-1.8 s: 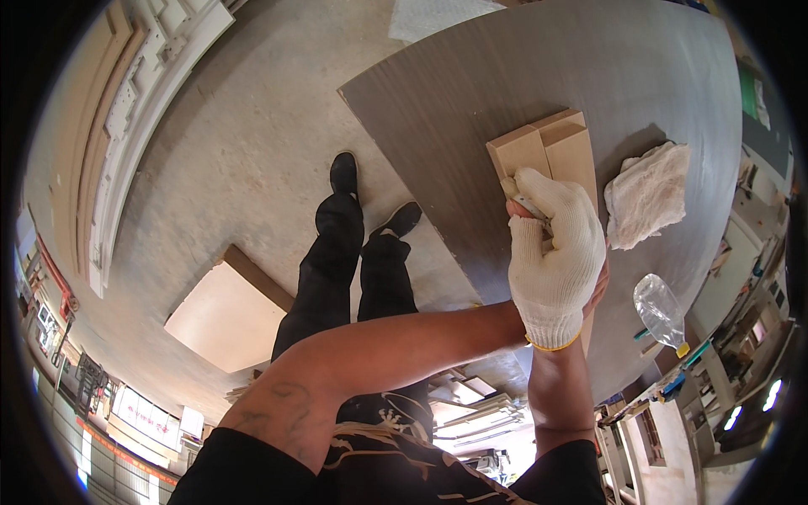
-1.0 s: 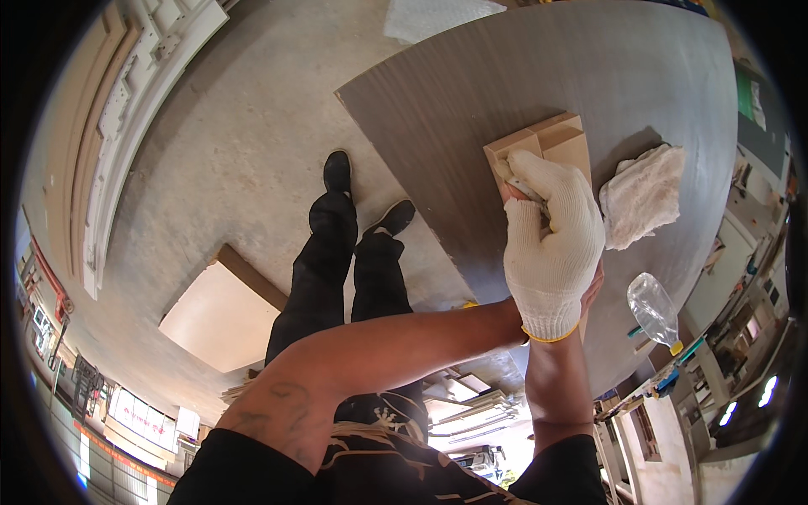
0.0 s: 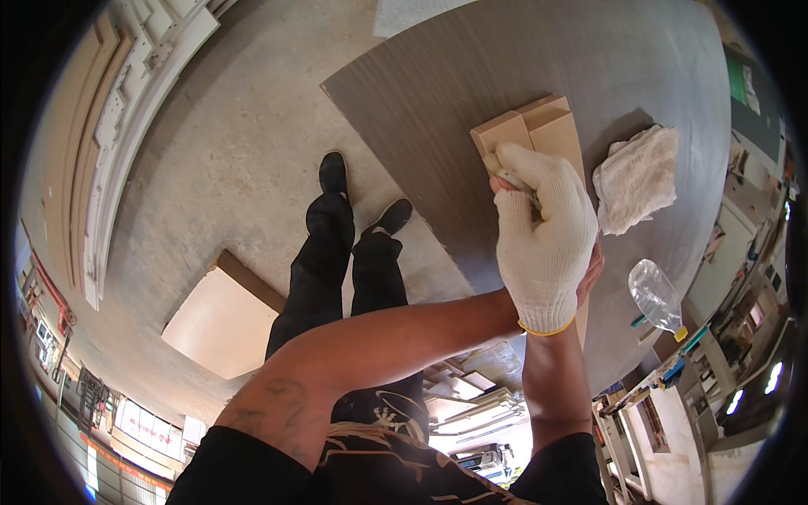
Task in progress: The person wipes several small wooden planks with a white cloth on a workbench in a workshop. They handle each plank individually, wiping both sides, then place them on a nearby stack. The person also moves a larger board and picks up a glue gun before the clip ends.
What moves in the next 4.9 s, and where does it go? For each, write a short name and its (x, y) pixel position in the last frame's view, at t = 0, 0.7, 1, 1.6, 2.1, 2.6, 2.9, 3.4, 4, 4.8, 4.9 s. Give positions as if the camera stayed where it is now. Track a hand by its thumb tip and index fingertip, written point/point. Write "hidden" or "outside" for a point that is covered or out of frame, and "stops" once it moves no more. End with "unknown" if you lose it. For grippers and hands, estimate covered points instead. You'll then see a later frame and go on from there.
small whitish crayon stick: (509, 178) (572, 181) (541, 208) (539, 189) (551, 200) (539, 210) (531, 217) (523, 216) hidden hidden hidden
right hand: (505, 181)/(507, 157) (557, 192)/(562, 142) (507, 192)/(521, 196) (502, 175)/(513, 179) (516, 183)/(526, 187) (490, 151)/(500, 153) (506, 198)/(520, 194) (507, 196)/(518, 191) (550, 208)/(561, 209) (494, 355)/(496, 351) (488, 362)/(494, 350)

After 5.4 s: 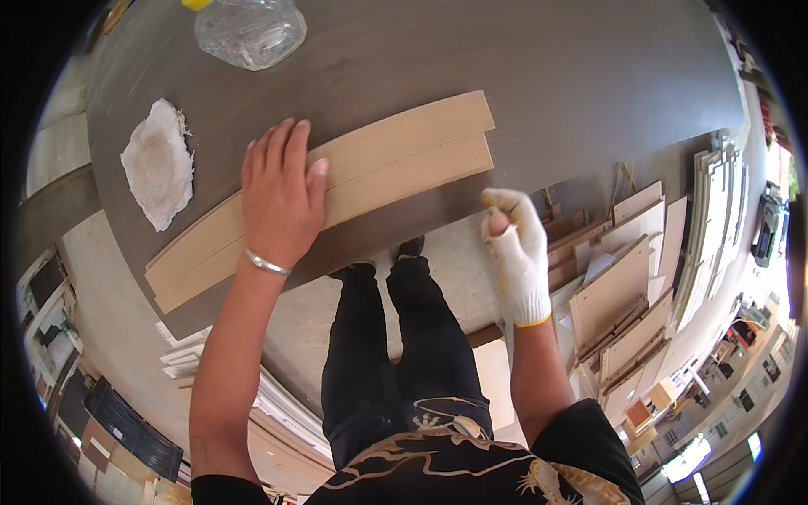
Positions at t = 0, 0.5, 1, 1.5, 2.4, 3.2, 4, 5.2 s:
small whitish crayon stick: hidden (500, 164) hidden hidden hidden hidden hidden (527, 171)
left hand: (315, 161)/(300, 125) (380, 163)/(351, 109) (384, 171)/(352, 116) (377, 169)/(352, 114) (381, 166)/(354, 113) (381, 165)/(353, 113) (380, 163)/(355, 111) (388, 164)/(354, 112)
right hand: (489, 213)/(484, 198) (506, 172)/(501, 153) (505, 179)/(490, 162) (503, 174)/(492, 160) (500, 173)/(493, 155) (494, 176)/(483, 161) (475, 185)/(463, 171) (520, 184)/(514, 158)

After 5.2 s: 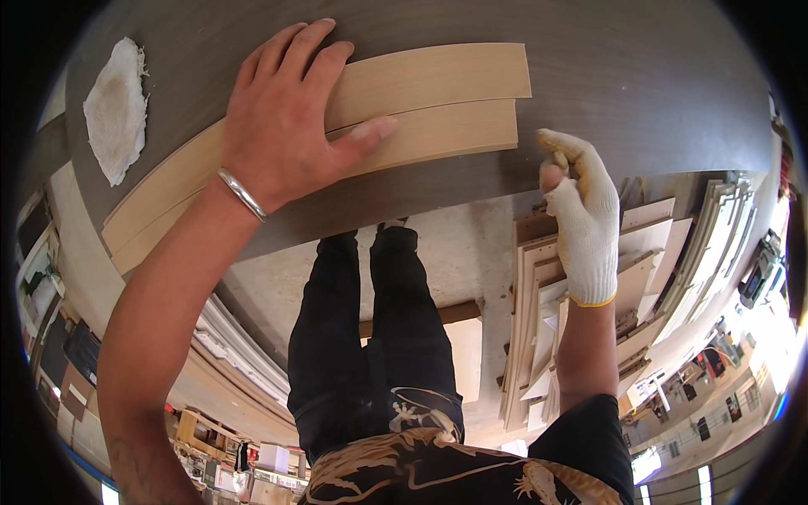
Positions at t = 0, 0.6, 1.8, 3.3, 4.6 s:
small whitish crayon stick: (558, 160) (528, 130) (528, 130) (385, 245) hidden
left hand: (379, 118)/(344, 46) (369, 115)/(344, 45) (382, 114)/(350, 37) (368, 92)/(354, 36) (467, 152)/(497, 145)
right hand: (546, 175)/(544, 140) (530, 142)/(527, 135) (526, 140)/(541, 144) (359, 250)/(375, 245) (514, 188)/(507, 185)

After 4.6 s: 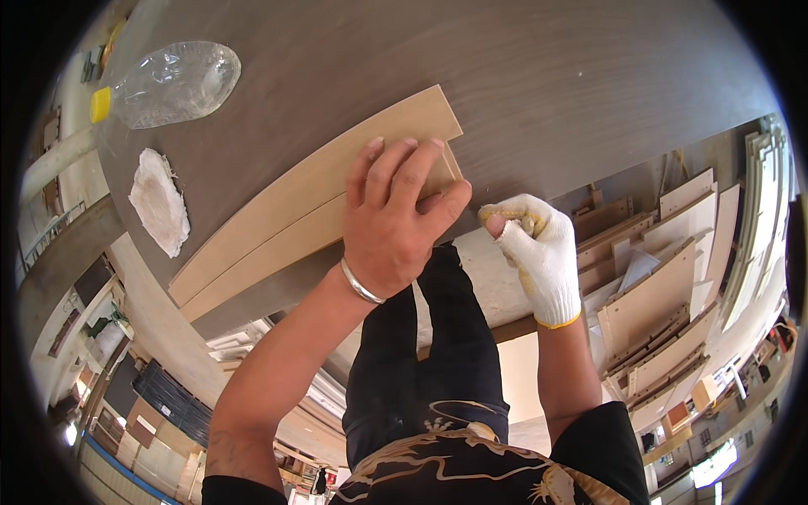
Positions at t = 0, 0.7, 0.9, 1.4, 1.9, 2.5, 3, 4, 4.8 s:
pair of narrow wooden planks: (322, 206) (322, 206) (322, 206) (322, 206) (322, 206) (313, 186) (313, 219) (299, 438) (316, 429)
left hand: (433, 198)/(458, 184) (405, 299)/(413, 259) (364, 293)/(351, 250) (353, 305)/(346, 267) (259, 283)/(206, 244) (274, 238)/(254, 214) (292, 286)/(273, 274) (303, 457)/(297, 445) (312, 436)/(309, 428)
right hand: (488, 219)/(485, 216) (454, 232)/(456, 230) (432, 249)/(435, 247) (387, 287)/(391, 277) (272, 108)/(301, 86) (255, 132)/(273, 89) (352, 324)/(342, 303) (301, 454)/(293, 444) (299, 448)/(293, 438)

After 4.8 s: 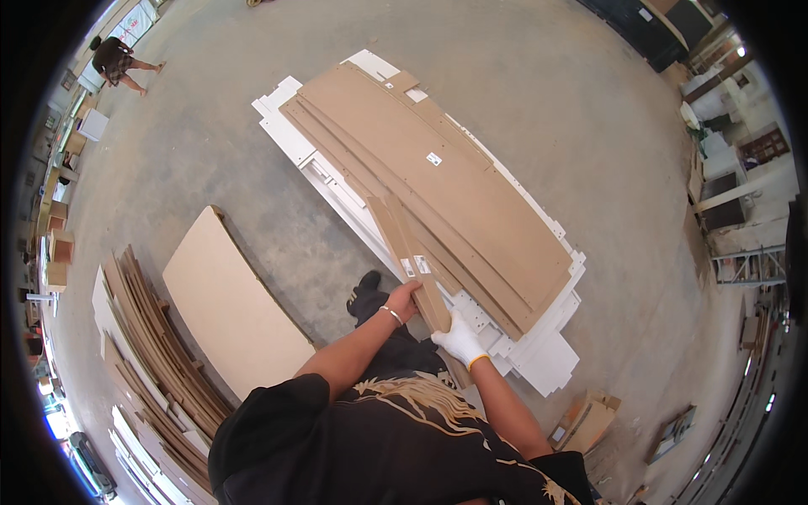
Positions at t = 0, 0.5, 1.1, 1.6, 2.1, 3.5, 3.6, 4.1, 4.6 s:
pair of narrow wooden planks: (414, 265) (398, 203) (391, 166) (388, 151) hidden hidden hidden hidden hidden
left hand: (418, 281)/(427, 280) (406, 205)/(407, 205) (375, 161)/(377, 167) (363, 242)/(361, 244) (442, 348)/(440, 344) outside outside outside outside
right hand: (433, 335)/(448, 315) (420, 248)/(437, 234) (430, 189)/(435, 178) (403, 325)/(406, 319) (310, 454)/(315, 455) outside outside outside outside

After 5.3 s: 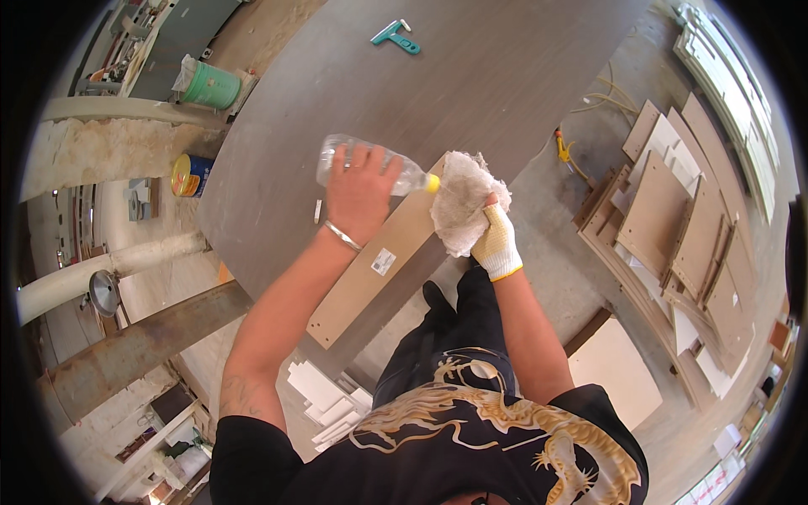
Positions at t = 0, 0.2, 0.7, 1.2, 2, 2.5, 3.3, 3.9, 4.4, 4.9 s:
white cloth: (467, 202) (459, 200) (503, 181) (432, 175) (480, 173) (368, 243) (326, 327) (328, 327) (335, 334) (322, 295)
clear plastic bottle with yellow cap: (372, 169) (376, 172) (343, 163) stops
left hand: (377, 177)/(396, 158) (371, 184)/(387, 166) (351, 185)/(327, 173) (359, 286)/(337, 269) (364, 290)/(343, 271) (370, 286)/(345, 270) (441, 275)/(432, 260) (438, 263)/(429, 246) (425, 257)/(408, 241) (435, 264)/(414, 243)
right hand: (493, 194)/(472, 183) (484, 194)/(461, 182) (484, 210)/(485, 189) (425, 182)/(424, 172) (453, 204)/(455, 181) (368, 260)/(364, 256) (343, 337)/(334, 341) (347, 339)/(338, 345) (361, 344)/(347, 348) (335, 317)/(323, 316)

